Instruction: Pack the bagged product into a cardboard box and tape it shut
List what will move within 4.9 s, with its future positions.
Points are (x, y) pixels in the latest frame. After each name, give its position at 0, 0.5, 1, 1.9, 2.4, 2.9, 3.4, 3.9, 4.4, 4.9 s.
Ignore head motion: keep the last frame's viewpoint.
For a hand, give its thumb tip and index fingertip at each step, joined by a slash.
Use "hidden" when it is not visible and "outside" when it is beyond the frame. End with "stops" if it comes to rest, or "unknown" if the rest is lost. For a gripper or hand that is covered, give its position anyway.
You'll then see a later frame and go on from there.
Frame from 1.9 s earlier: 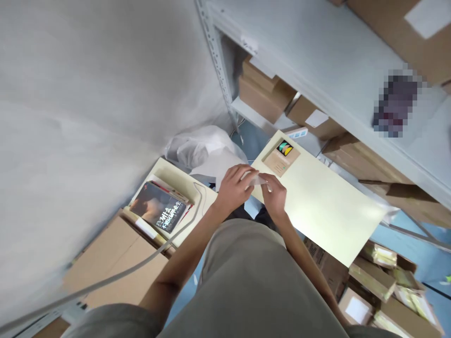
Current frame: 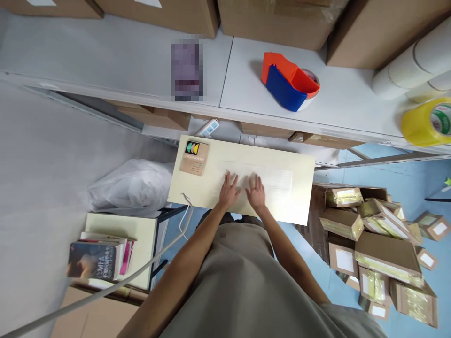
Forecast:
small brown product with colorful logo: (195, 158) (195, 158) (193, 158) (194, 168) (254, 184) (262, 184) (262, 184) (261, 183) stops
left hand: (239, 189)/(237, 176) (232, 192)/(230, 176) (189, 177)/(193, 166) (181, 173)/(184, 174) (243, 185)/(244, 185) (253, 185)/(253, 185) (255, 184)/(253, 184) (252, 185)/(252, 185) (258, 188)/(251, 183) (259, 191)/(259, 187)
right hand: (246, 188)/(249, 178) (268, 194)/(276, 181) (223, 187)/(231, 173) (198, 177)/(201, 177) (263, 193)/(262, 192) (273, 191)/(274, 193) (277, 192)/(278, 193) (284, 189)/(285, 195) (263, 189)/(260, 190) (270, 173)/(275, 173)

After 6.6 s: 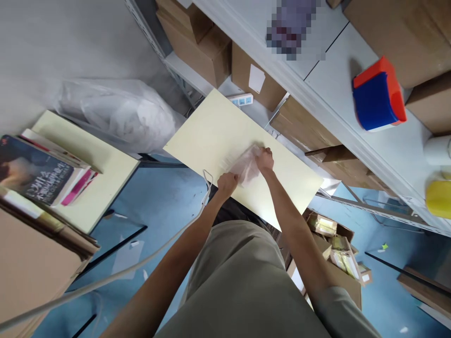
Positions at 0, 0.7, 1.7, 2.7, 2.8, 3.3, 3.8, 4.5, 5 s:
translucent white foam sheet: (246, 165) (248, 165) (217, 114) stops
small brown product with colorful logo: (246, 166) (247, 166) (218, 116) stops
brown cardboard box: (32, 274) (32, 274) (32, 274) outside outside outside outside outside hidden
right hand: (256, 156)/(259, 149) (251, 172)/(262, 169) (210, 130)/(219, 124) (88, 263)/(100, 252) (80, 276)/(95, 263) (34, 333)/(56, 313) outside/(42, 326) outside/(53, 323) (18, 337)/(57, 302)

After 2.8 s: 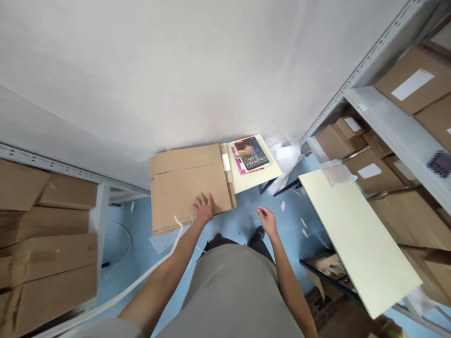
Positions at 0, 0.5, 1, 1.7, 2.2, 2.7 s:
brown cardboard box: (191, 185) (189, 185) (188, 187) (185, 189) (149, 156) hidden
right hand: (256, 209)/(254, 209) (221, 223)/(222, 223) (215, 225)/(216, 224) (226, 227)/(227, 226) (247, 216)/(245, 214) (385, 221)/(376, 213)

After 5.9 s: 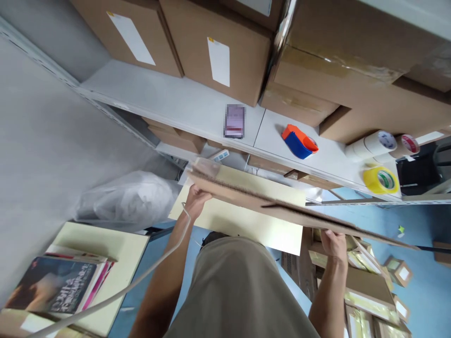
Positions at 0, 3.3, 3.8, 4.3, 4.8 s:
brown cardboard box: (271, 205) (268, 203) (263, 196) stops
right hand: (322, 225)/(321, 221) (328, 221)/(327, 218) (290, 218)/(291, 213) (300, 212)/(295, 203) (298, 206)/(294, 197)

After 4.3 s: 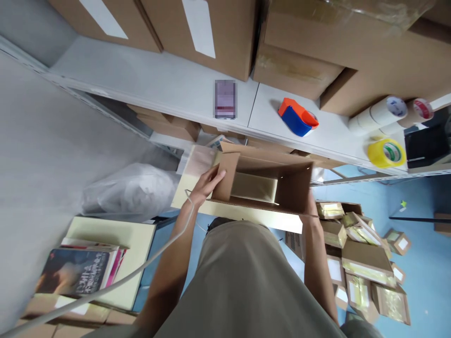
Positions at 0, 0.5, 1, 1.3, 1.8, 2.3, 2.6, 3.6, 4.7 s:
brown cardboard box: (261, 181) (261, 180) (263, 172) (262, 174) (262, 179) (262, 178) (263, 178) (262, 177) (235, 179)
orange and blue tape dispenser: (297, 117) (297, 117) (297, 117) (297, 117) (297, 117) (297, 117) (297, 117) (297, 117) (253, 143)
left hand: (226, 172)/(228, 165) (222, 169)/(224, 159) (230, 174)/(221, 161) (236, 171)/(216, 130) (236, 174)/(234, 158) (231, 173)/(232, 165) (232, 169)/(231, 167) (233, 163)/(233, 161) (199, 150)/(199, 134)
right hand: (300, 192)/(294, 183) (297, 186)/(294, 178) (308, 187)/(304, 177) (300, 187)/(300, 178) (302, 189)/(307, 178) (300, 186)/(303, 178) (299, 183)/(301, 180) (303, 180)/(300, 177) (254, 159)/(254, 136)

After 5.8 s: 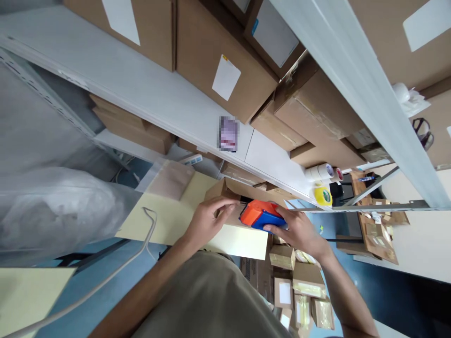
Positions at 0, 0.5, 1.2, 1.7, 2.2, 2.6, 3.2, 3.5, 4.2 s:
brown cardboard box: (236, 202) (247, 206) (257, 208) stops
orange and blue tape dispenser: (262, 216) (287, 218) (301, 221) (310, 234) (317, 231) (317, 239) (317, 256) (318, 250) (320, 247)
left hand: (235, 206)/(237, 203) (235, 213)/(226, 190) (252, 210)/(240, 191) (317, 244)/(308, 230) (325, 242)/(314, 224) (320, 239)/(310, 229) (323, 256)/(314, 246) (316, 253)/(307, 242) (326, 271)/(315, 239)
right hand: (265, 225)/(269, 212) (287, 227)/(290, 223) (302, 229)/(298, 227) (302, 247)/(311, 233) (324, 245)/(313, 239) (329, 243)/(311, 233) (328, 251)/(315, 235) (331, 248)/(315, 232) (330, 246)/(316, 234)

